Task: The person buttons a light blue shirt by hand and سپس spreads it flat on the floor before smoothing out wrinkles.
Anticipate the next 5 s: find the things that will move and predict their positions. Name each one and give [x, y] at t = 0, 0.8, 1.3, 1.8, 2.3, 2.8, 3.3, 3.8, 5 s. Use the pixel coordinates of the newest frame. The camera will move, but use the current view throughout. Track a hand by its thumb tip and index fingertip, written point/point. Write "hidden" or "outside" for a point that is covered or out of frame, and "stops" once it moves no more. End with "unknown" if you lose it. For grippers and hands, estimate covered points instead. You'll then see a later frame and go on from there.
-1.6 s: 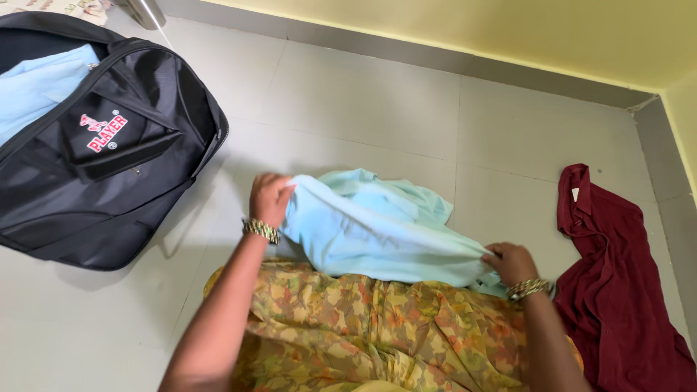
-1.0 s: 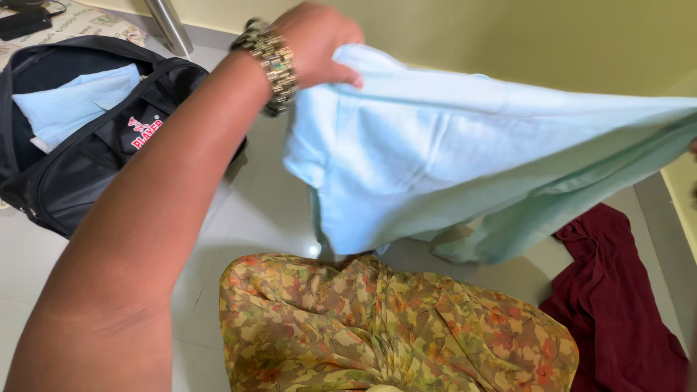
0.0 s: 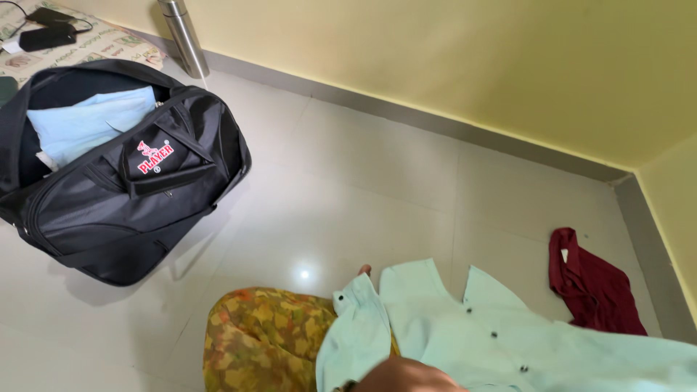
light blue shirt: [479, 343] [379, 199] [365, 207] [366, 209] [378, 218] [383, 213] [387, 199] [401, 201] [382, 220]
left hand: [477, 353]/[501, 345] [335, 254]/[330, 231] [316, 298]/[314, 284] [323, 272]/[326, 257] [330, 286]/[328, 276] [427, 315]/[447, 304] [419, 254]/[418, 250] [429, 237]/[426, 237] [269, 254]/[261, 239]
right hand: [585, 228]/[596, 220] [415, 279]/[421, 262] [408, 314]/[414, 288] [415, 326]/[415, 296] [442, 323]/[444, 314] [454, 293]/[463, 306] [466, 272]/[460, 272] [444, 252]/[421, 262] [453, 301]/[462, 306]

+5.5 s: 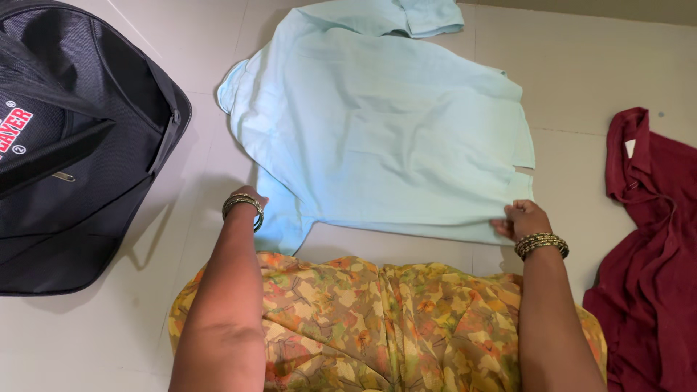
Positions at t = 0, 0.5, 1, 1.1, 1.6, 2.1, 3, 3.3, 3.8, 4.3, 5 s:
light blue shirt: [387, 131] [388, 136] [375, 131] [377, 132] [384, 157] [382, 156] [380, 152] [380, 154] [373, 157] [390, 159] [384, 160]
left hand: [268, 200]/[253, 198] [277, 232]/[262, 235] [292, 235]/[296, 205] [295, 238]/[299, 210] [328, 216]/[325, 212] [395, 255]/[400, 254] [400, 257]/[407, 254] [400, 259]/[405, 256] [363, 207]/[371, 205] [251, 199]/[246, 202] [241, 202]/[235, 204]
right hand: [506, 206]/[507, 207] [517, 247]/[520, 247] [490, 236]/[506, 239] [490, 231]/[502, 232] [545, 220]/[542, 226] [530, 194]/[521, 187] [528, 184]/[538, 204] [538, 188]/[542, 184] [454, 197]/[473, 183] [443, 203]/[483, 180] [441, 210]/[477, 183]

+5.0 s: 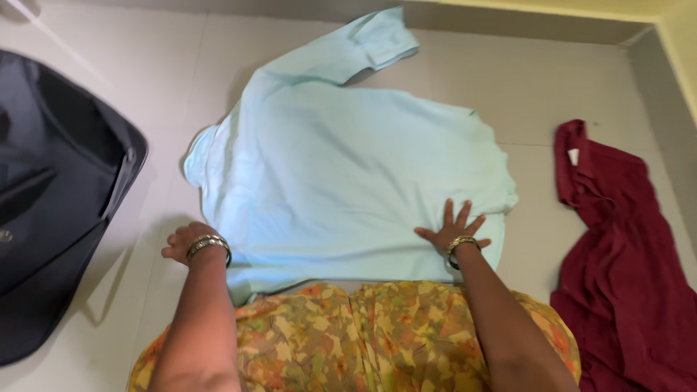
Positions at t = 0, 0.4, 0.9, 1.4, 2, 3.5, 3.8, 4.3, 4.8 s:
left hand: [206, 237]/[200, 239] [310, 243]/[290, 206] [375, 235]/[369, 207] [373, 231]/[367, 205] [372, 231]/[368, 204] [372, 233]/[368, 206] [371, 233]/[367, 206] [368, 236]/[364, 210] [362, 291]/[369, 285]
right hand: [414, 232]/[449, 200] [418, 238]/[457, 205] [408, 241]/[443, 212] [467, 150]/[470, 144] [455, 163]/[456, 166] [394, 188]/[395, 173] [468, 177]/[484, 160] [488, 244]/[490, 241] [488, 269]/[493, 274]

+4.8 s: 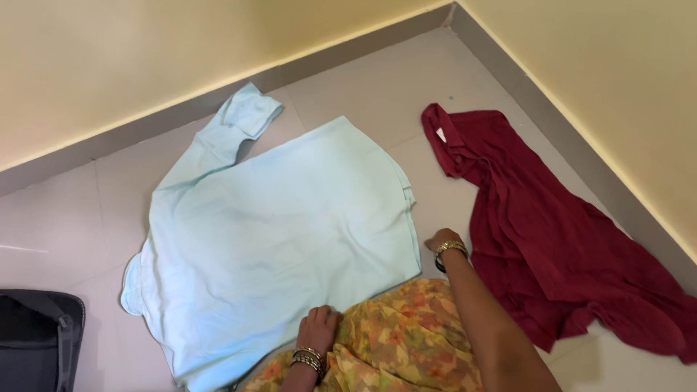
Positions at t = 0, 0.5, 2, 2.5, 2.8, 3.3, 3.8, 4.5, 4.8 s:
light blue shirt: [278, 240] [273, 239] [278, 238] [283, 245] [293, 241] [291, 240] [296, 239] [286, 238] [284, 237]
left hand: [332, 325]/[337, 316] [319, 350]/[325, 325] [413, 282]/[418, 264] [416, 283]/[424, 269] [432, 274]/[438, 260] [305, 284]/[290, 279] [336, 255]/[330, 237] [347, 247]/[333, 228] [321, 242]/[292, 234]
right hand: [427, 245]/[435, 247] [421, 256]/[424, 254] [425, 209]/[422, 209] [414, 205]/[417, 204] [423, 185]/[424, 180] [358, 251]/[368, 219] [342, 255]/[337, 235] [356, 233]/[356, 213] [388, 207]/[408, 190]

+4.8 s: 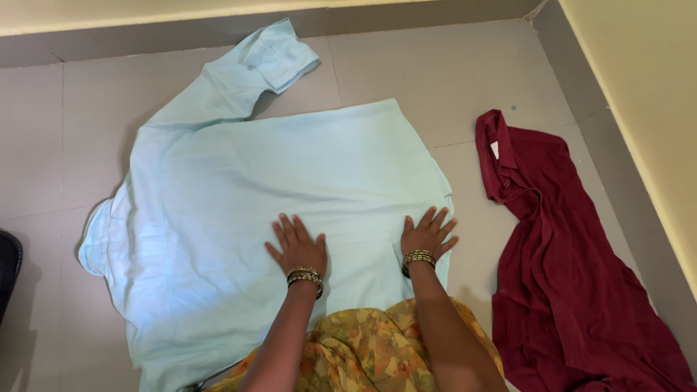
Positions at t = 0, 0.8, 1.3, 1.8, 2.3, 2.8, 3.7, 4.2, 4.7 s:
light blue shirt: [283, 218] [279, 210] [276, 213] [263, 229] [291, 233] [305, 230] [279, 238] [275, 237] [278, 232]
left hand: [323, 236]/[293, 217] [309, 214]/[294, 189] [310, 285]/[295, 253] [274, 332]/[276, 298] [253, 349]/[242, 338] [243, 336]/[228, 335] [262, 322]/[235, 301] [253, 321]/[210, 288] [242, 301]/[214, 268]
right hand: [405, 216]/[432, 204] [405, 207]/[421, 187] [356, 249]/[369, 222] [372, 277]/[371, 264] [412, 296]/[422, 297] [409, 292]/[418, 286] [318, 300]/[331, 268] [283, 328]/[282, 293] [285, 332]/[286, 290]

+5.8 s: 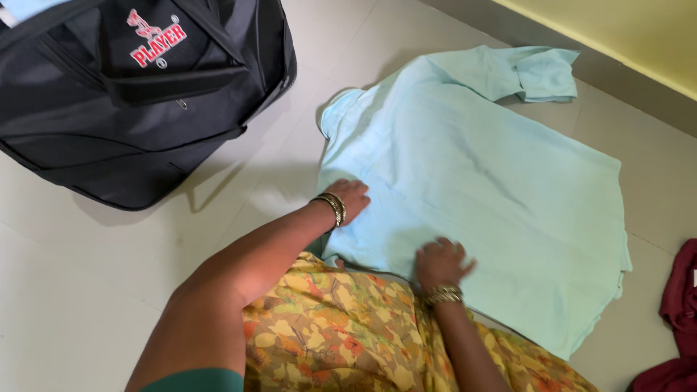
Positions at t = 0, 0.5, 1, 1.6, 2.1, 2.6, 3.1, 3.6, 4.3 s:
light blue shirt: [468, 196] [472, 192] [483, 197] [458, 185] [457, 195] [477, 206] [484, 209] [457, 206] [468, 186]
left hand: [357, 207]/[361, 202] [350, 204]/[343, 168] [355, 196]/[341, 153] [422, 214]/[427, 195] [425, 232]/[422, 199] [396, 265]/[381, 215] [366, 246]/[348, 220] [360, 205]/[355, 197] [360, 165]/[361, 157]
right hand: [420, 255]/[425, 249] [372, 233]/[391, 207] [377, 212]/[395, 185] [408, 228]/[425, 203] [529, 283]/[560, 285] [551, 336]/[565, 347] [588, 348]/[600, 358] [585, 338]/[587, 343] [594, 298]/[597, 290]

